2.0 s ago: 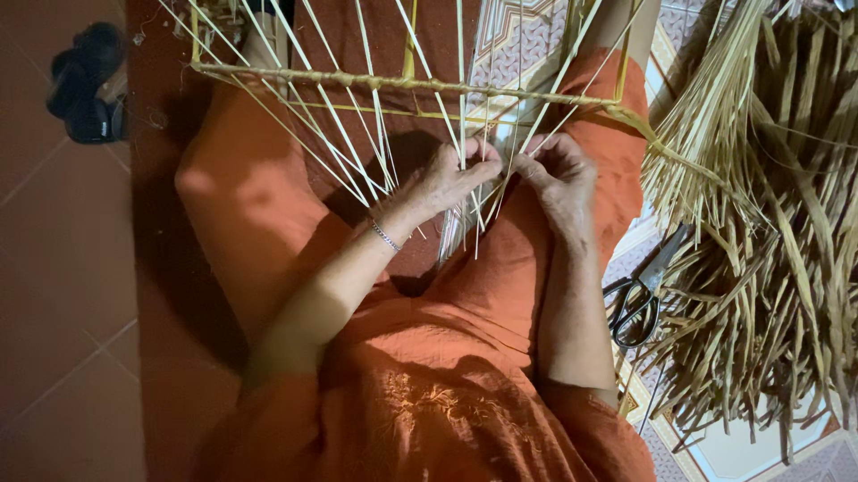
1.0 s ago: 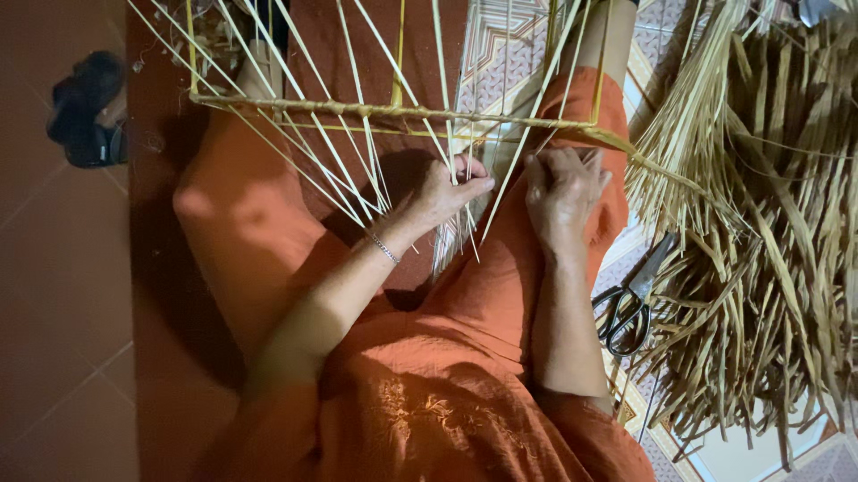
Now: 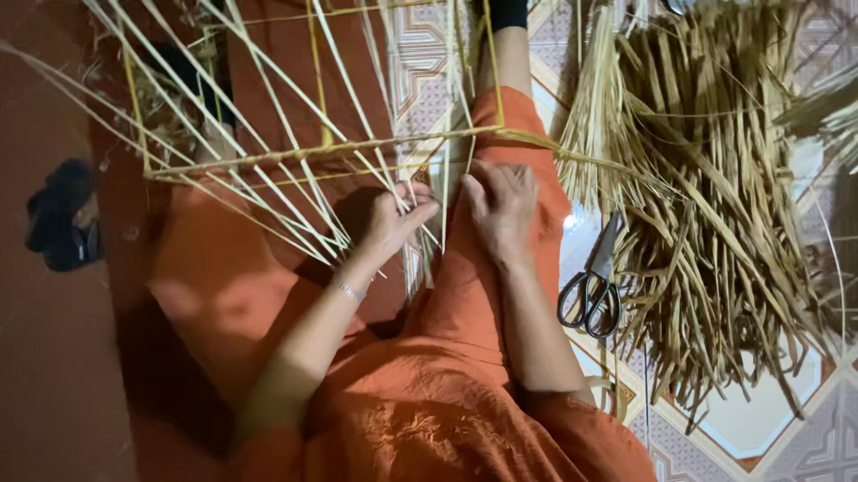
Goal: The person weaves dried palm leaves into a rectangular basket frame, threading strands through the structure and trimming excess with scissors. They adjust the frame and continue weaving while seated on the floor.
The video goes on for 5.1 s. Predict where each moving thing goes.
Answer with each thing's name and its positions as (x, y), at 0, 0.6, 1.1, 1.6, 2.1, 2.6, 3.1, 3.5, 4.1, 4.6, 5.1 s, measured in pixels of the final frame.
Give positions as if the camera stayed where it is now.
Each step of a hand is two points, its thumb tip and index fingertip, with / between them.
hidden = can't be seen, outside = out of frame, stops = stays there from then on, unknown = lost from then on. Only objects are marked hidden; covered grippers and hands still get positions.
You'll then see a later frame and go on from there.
yellow wire basket frame with reed spokes: (319, 94) (303, 94) (312, 95) (315, 91) (313, 88) (310, 72) stops
short dried leaf strip: (597, 161) (562, 168) (550, 201) (546, 202) (556, 141) (499, 111) (492, 115) (497, 111) (512, 156) (520, 207) (512, 226)
left hand: (434, 209)/(427, 194) (441, 235)/(437, 228) (502, 192)/(498, 175) (506, 185)/(508, 170) (500, 146)/(501, 134) (498, 138)/(493, 132) (493, 139)/(484, 116) (494, 137)/(483, 113) (494, 134)/(485, 112) (497, 135)/(498, 120) (487, 159)/(500, 111)
right hand: (474, 182)/(479, 171) (525, 158)/(529, 158) (546, 189)/(546, 191) (555, 204)/(559, 199) (573, 148)/(578, 120) (501, 98)/(495, 113) (491, 117)/(497, 89) (505, 131)/(512, 94) (538, 130)/(534, 120) (562, 252)/(549, 255) (544, 273)/(545, 304)

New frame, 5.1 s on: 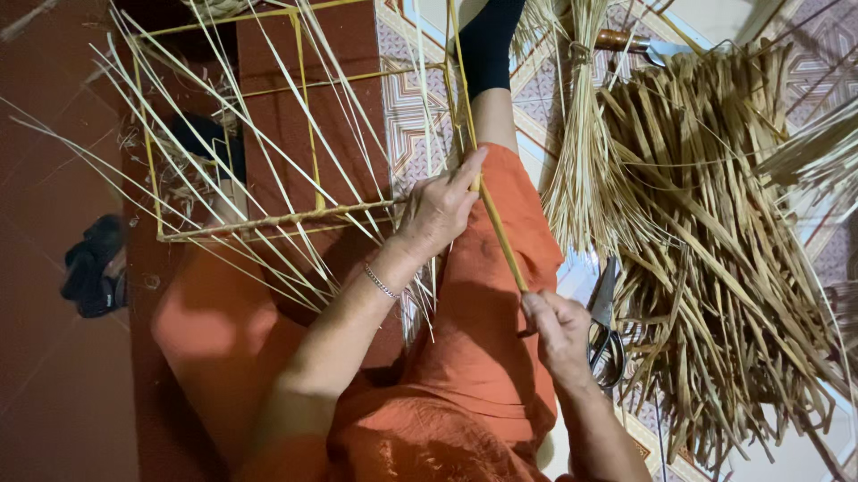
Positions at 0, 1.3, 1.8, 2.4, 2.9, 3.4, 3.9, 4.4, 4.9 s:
black-handled scissors: (603, 328) (603, 328) (603, 328) (603, 328) (595, 301) (599, 317) (536, 313) (503, 275) (494, 258)
short dried leaf strip: (507, 252) (503, 282) (463, 287) (461, 289) (499, 252) (462, 268) (444, 252) stops
left hand: (472, 191)/(478, 147) (477, 189)/(481, 164) (469, 186)/(479, 164) (470, 182)/(479, 161) (478, 204)/(476, 192) (460, 220)/(457, 201) (455, 233)/(458, 237) (456, 239)/(459, 244) (454, 240)/(456, 248)
right hand: (533, 295)/(537, 326) (487, 209)/(492, 238) (480, 218)/(480, 246) (476, 226)/(471, 249) (587, 306)/(597, 305) (588, 337)/(617, 324) (574, 343)/(527, 308) (562, 279)/(487, 274) (556, 263)/(481, 255)

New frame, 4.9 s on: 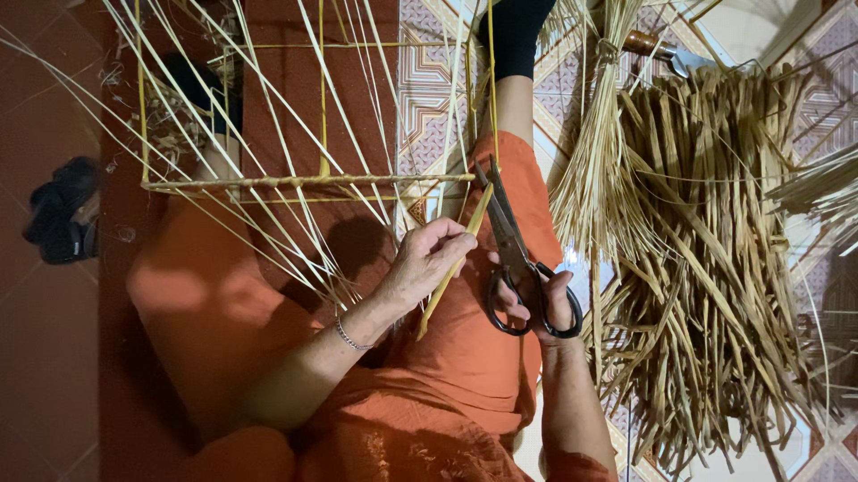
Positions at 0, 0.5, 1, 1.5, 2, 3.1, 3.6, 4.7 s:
black-handled scissors: (519, 265) (513, 268) (578, 310) (548, 334) (587, 329) stops
short dried leaf strip: (456, 254) (454, 269) (358, 209) (337, 215) (395, 256) hidden hidden hidden
left hand: (471, 239)/(471, 246) (470, 249)/(468, 258) (352, 203)/(352, 197) (313, 202)/(322, 193) (395, 250)/(403, 241) (423, 266)/(430, 261) (453, 276)/(460, 271) (441, 286)/(448, 283)
right hand: (574, 277)/(493, 256) (540, 278)/(493, 265) (565, 320)/(588, 305) (551, 345)/(570, 332) (438, 328)/(432, 311) (618, 148)/(610, 143) (610, 172)/(615, 162) (631, 151)/(631, 130)

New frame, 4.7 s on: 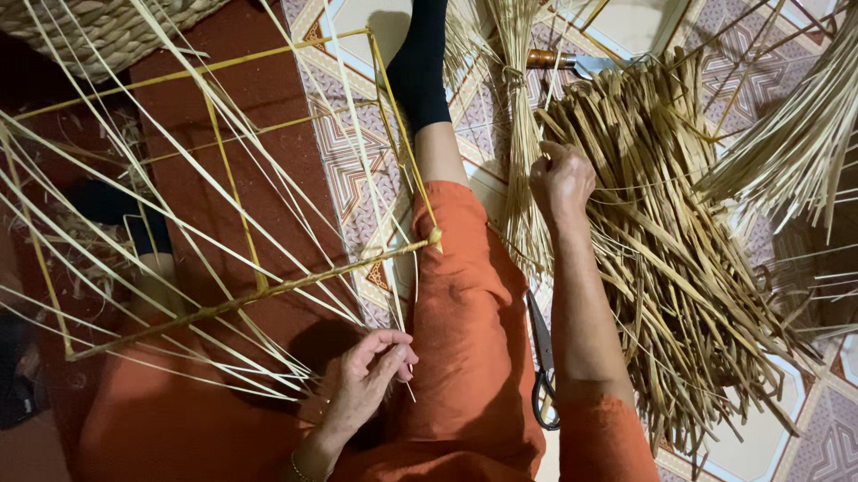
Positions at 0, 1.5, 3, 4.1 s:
yellow wire basket frame with reed spokes: (228, 194) (227, 174) (230, 184) (234, 187)
tied bundle of thin pale reeds: (520, 141) (520, 141) (534, 111) outside
left hand: (401, 349)/(408, 343) (325, 269)/(316, 264) (329, 267)/(320, 263) (324, 262)/(318, 257)
right hand: (551, 162)/(545, 143) (536, 185)/(549, 170) (531, 153)/(549, 140) (836, 149)/(847, 125)

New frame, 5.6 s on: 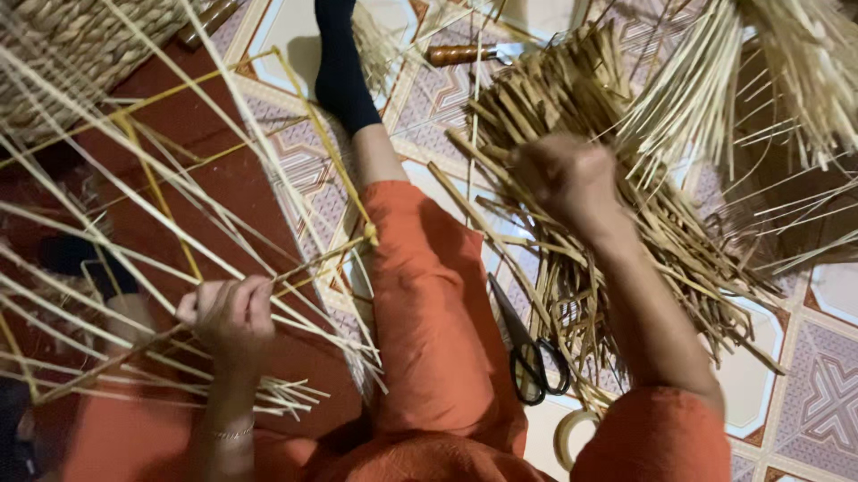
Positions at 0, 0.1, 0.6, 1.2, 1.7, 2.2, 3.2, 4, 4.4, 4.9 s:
yellow wire basket frame with reed spokes: (161, 221) (163, 224) (164, 216) (193, 205) (206, 228) (176, 245) (154, 302) (154, 302) (154, 302) (220, 221)
short dried leaf strip: hidden hidden (605, 384) (605, 384) (581, 335) (531, 306) (246, 368) (295, 373) (343, 366) (367, 283)
long dried leaf stalk: (507, 254) (507, 254) (483, 224) (485, 247) (454, 231) stops
left hand: (265, 280)/(264, 286) (267, 284)/(265, 289) (262, 282)/(263, 285) (261, 282)/(262, 285) (257, 287)/(263, 286) (252, 295)/(245, 281) (256, 349)/(265, 352) (223, 367)/(219, 369) (244, 395)/(215, 375) (59, 355)/(67, 350)
right hand: (526, 152)/(524, 164) (498, 186)/(497, 195) (486, 226)/(492, 227) (518, 247)/(523, 243) (570, 318)/(576, 317) (539, 300)/(535, 295) (408, 323)/(404, 312) (410, 349)/(396, 331) (423, 299)/(410, 308) (456, 207)/(444, 236)

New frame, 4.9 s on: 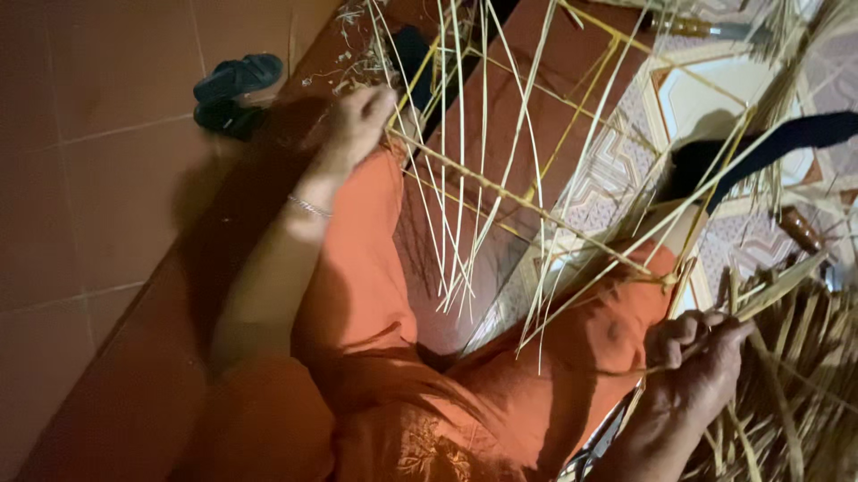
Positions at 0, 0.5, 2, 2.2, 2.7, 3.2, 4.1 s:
yellow wire basket frame with reed spokes: (556, 141) (560, 145) (539, 139) (539, 137) (532, 142) (524, 133) (587, 123)
short dried leaf strip: (731, 319) (748, 298) (637, 176) (621, 187) (619, 188) (690, 293) (536, 255)
left hand: (392, 101)/(391, 102) (429, 102)/(414, 73) (565, 111)/(556, 44) (601, 99)/(560, 34) (589, 120)/(557, 94) (580, 99)/(566, 95) (657, 79)/(666, 62)
right hand: (755, 330)/(711, 334) (729, 289)/(728, 289) (598, 195)/(617, 185) (590, 193)/(605, 182) (602, 197)/(612, 189) (683, 267)/(681, 261) (511, 288)/(512, 281)

